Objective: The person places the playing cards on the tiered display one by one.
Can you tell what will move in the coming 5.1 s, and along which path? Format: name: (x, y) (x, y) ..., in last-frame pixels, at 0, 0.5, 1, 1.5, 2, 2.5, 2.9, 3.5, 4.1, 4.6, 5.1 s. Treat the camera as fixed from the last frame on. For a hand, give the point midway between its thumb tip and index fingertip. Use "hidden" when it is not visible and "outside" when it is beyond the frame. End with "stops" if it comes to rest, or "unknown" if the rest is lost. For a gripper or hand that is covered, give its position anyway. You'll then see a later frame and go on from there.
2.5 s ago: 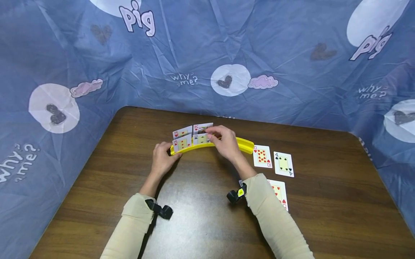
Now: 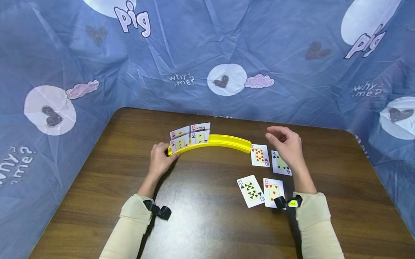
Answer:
right hand: (263, 132) (274, 139) (278, 148) (276, 153) (274, 157) (274, 158) (274, 159) (273, 157) stops

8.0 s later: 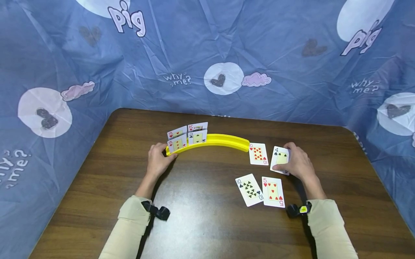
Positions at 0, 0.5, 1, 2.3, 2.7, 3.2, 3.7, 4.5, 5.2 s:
four of spades playing card: (281, 160) (289, 158) (292, 152) (269, 131) (258, 125) (246, 123) (236, 122) (224, 122) (219, 124)
right hand: (274, 156) (288, 149) (292, 144) (270, 125) (259, 119) (248, 117) (238, 116) (225, 116) (220, 119)

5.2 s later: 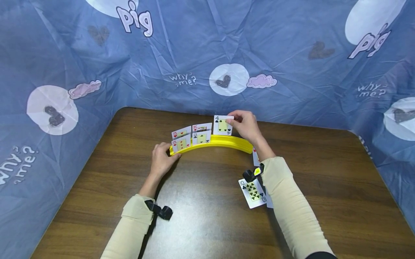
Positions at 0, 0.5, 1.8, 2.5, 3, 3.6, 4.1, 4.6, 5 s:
right hand: (224, 120) (223, 121) (224, 124) (226, 125) (242, 125) (261, 134) (269, 147) (272, 161) (273, 168)

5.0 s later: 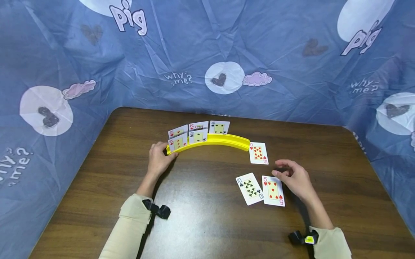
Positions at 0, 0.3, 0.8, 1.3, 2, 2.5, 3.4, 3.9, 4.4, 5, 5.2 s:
five of hearts playing card: (273, 191) (273, 191) (273, 191) (273, 191) (272, 190) (273, 190) (277, 190) (279, 191) (282, 189) (286, 182) (287, 178)
right hand: (269, 165) (270, 169) (270, 176) (267, 180) (264, 185) (265, 185) (266, 184) (269, 185) (278, 179) (286, 173) (288, 170)

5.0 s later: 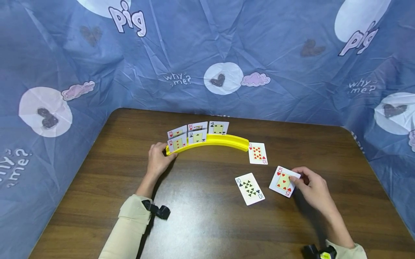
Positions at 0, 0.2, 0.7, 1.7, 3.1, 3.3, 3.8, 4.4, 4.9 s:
five of hearts playing card: (285, 181) (285, 176) (280, 164) (263, 144) (234, 129) (232, 129) (225, 129) (220, 132) (219, 135)
right hand: (285, 173) (287, 169) (281, 157) (264, 138) (237, 123) (234, 123) (228, 123) (223, 126) (221, 129)

